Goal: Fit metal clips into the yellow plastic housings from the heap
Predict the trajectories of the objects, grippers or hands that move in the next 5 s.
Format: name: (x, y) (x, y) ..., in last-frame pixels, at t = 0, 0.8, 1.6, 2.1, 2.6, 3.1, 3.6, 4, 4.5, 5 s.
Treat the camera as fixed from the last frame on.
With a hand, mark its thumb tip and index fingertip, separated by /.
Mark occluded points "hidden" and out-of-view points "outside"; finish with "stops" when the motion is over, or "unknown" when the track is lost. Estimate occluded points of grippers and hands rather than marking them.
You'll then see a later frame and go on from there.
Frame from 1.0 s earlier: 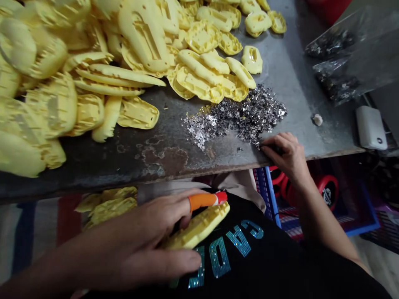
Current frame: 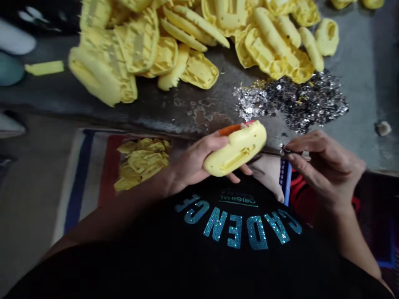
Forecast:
yellow plastic housing: (236, 149) (244, 155) (256, 160) (253, 175) (249, 190) (250, 190) (243, 191) (246, 193) (247, 187) (245, 191)
small metal clip: (283, 149) (261, 154) (282, 131) (285, 145) (328, 177) (282, 175) (272, 173) (271, 175) (267, 172) hidden
left hand: (231, 143)/(252, 135) (241, 136)/(268, 140) (252, 182)/(263, 142) unknown
right hand: (281, 156)/(285, 153) (263, 159)/(256, 158) (286, 135)/(288, 135) (284, 158)/(276, 146) (338, 185)/(324, 177) (280, 180)/(283, 182) (274, 178)/(273, 179) (276, 179)/(271, 178) (279, 170)/(279, 160) (260, 180)/(265, 159)

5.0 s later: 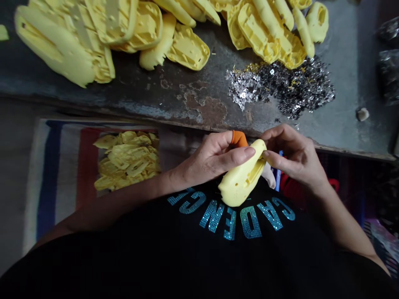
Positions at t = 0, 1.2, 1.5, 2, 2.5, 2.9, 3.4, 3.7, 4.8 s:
yellow plastic housing: (243, 174) (273, 159) (276, 187) (274, 206) (265, 210) (249, 146) (226, 128) (226, 135) (234, 138)
small metal clip: hidden hidden hidden hidden hidden hidden hidden (279, 120) (271, 127)
left hand: (266, 150)/(244, 158) (273, 172)/(264, 145) (273, 166)/(277, 153) (277, 189)/(284, 165) (258, 195)/(274, 177) (243, 181)/(274, 115) (198, 101)/(241, 110) (203, 100)/(249, 114) (224, 105)/(254, 130)
right hand: (257, 162)/(261, 143) (279, 153)/(289, 139) (292, 172)/(301, 148) (291, 182)/(305, 153) (269, 184)/(275, 164) (260, 146)/(252, 148) (293, 125)/(292, 125) (283, 123)/(278, 121) (269, 132)/(271, 127)

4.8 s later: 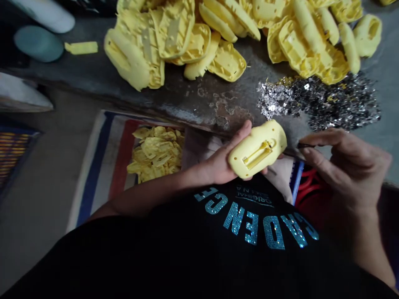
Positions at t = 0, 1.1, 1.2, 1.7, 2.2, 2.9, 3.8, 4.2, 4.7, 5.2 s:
yellow plastic housing: (257, 149) (266, 166) (266, 166) (270, 163) (269, 162) (218, 135) (236, 141) (238, 144) (241, 146) (241, 148)
small metal clip: (300, 145) (281, 160) (279, 160) hidden hidden hidden hidden hidden hidden hidden
small metal clip: hidden hidden hidden hidden hidden (269, 119) (271, 138) (271, 143) (270, 146) (268, 144)
left hand: (253, 117)/(279, 144) (276, 133)/(292, 154) (277, 134)/(291, 155) (281, 140)/(291, 142) (266, 177)/(270, 158) (200, 125)/(231, 114) (228, 128)/(248, 123) (234, 133)/(251, 130) (235, 137)/(251, 132) (236, 138)/(252, 135)
right hand: (296, 149)/(300, 146) (285, 167)/(277, 167) (284, 166)/(277, 167) (282, 163)/(289, 138) (273, 160)/(293, 131) (274, 123)/(268, 123) (275, 139)/(273, 142) (273, 143)/(271, 142) (273, 146)/(271, 145) (274, 147)/(270, 148)

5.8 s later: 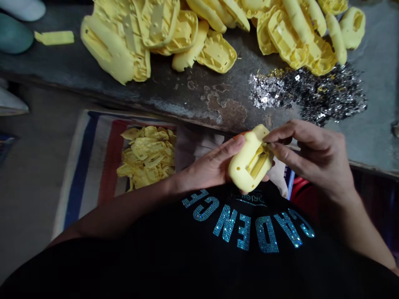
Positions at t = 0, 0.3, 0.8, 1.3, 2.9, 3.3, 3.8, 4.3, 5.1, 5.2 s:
yellow plastic housing: (236, 12) (236, 12) (236, 12) (236, 12) (246, 53) (268, 136) (262, 140) (267, 145) (263, 162) (264, 163)
small metal clip: (265, 145) (268, 147) (266, 153) (263, 150) hidden hidden hidden hidden hidden hidden
small metal clip: hidden hidden hidden hidden hidden hidden (323, 135) (318, 138) (288, 143) (291, 143)
left hand: (250, 133)/(272, 136) (257, 134)/(273, 134) (261, 144)/(274, 136) (245, 134)/(272, 146) (161, 141)/(159, 126) (249, 96)/(271, 115) (252, 125)/(270, 127) (261, 116)/(285, 141) (271, 128)/(288, 150) (270, 128)/(288, 150)
right hand: (267, 147)/(266, 147) (273, 149)/(277, 149) (272, 149)/(272, 155) (272, 149)/(267, 143) (262, 53)/(267, 59) (305, 130)/(292, 131) (325, 138)/(321, 138) (318, 142)/(318, 140) (291, 152)/(287, 148) (292, 152)/(288, 148)

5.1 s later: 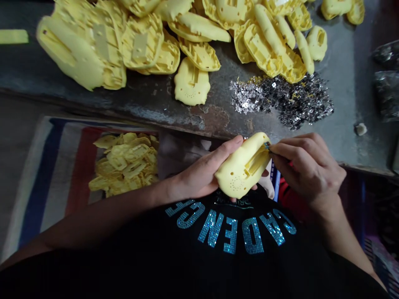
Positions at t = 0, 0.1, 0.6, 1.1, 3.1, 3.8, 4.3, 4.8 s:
yellow plastic housing: (244, 165) (245, 166) (246, 167) (243, 169) (205, 153) (214, 154) (238, 167) (242, 168)
small metal clip: hidden hidden hidden hidden hidden (253, 137) (256, 153) (259, 155)
left hand: (249, 133)/(269, 152) (248, 133)/(269, 152) (251, 132)/(269, 145) (247, 135)/(271, 149) (208, 192)/(216, 133) (211, 138)/(241, 144) (239, 142)/(258, 153) (243, 142)/(265, 151)
right hand: (271, 154)/(265, 151) (272, 154)/(266, 151) (275, 155)/(266, 148) (273, 155)/(262, 144) (232, 164)/(229, 161) (253, 136)/(252, 137) (255, 157)/(263, 153) (256, 159)/(266, 148)

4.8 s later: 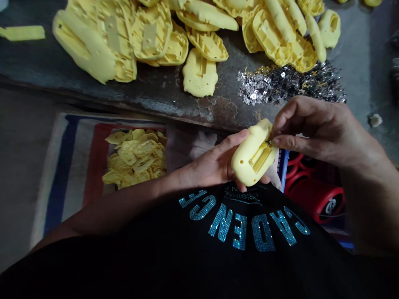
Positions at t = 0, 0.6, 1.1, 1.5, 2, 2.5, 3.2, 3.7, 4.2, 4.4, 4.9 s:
yellow plastic housing: (255, 153) (257, 152) (258, 153) (257, 151) (258, 152) (262, 159) (263, 157) (262, 154) (237, 139) (232, 133) (243, 132)
left hand: (253, 130)/(274, 142) (256, 132)/(272, 135) (256, 132)/(273, 139) (250, 130)/(269, 141) (252, 133)/(272, 137) (258, 142)/(276, 138) (262, 141)/(277, 141) (264, 151)/(270, 141) (229, 147)/(243, 136) (222, 143)/(230, 138) (238, 121)/(249, 109)
right hand: (267, 147)/(277, 136) (270, 141)/(279, 132) (272, 125)/(283, 126) (266, 137)/(281, 132) (276, 148)/(266, 144) (268, 151)/(279, 156) (276, 148)/(279, 153) (266, 152)/(272, 124) (246, 136)/(250, 107) (240, 132)/(244, 99) (279, 120)/(281, 109)

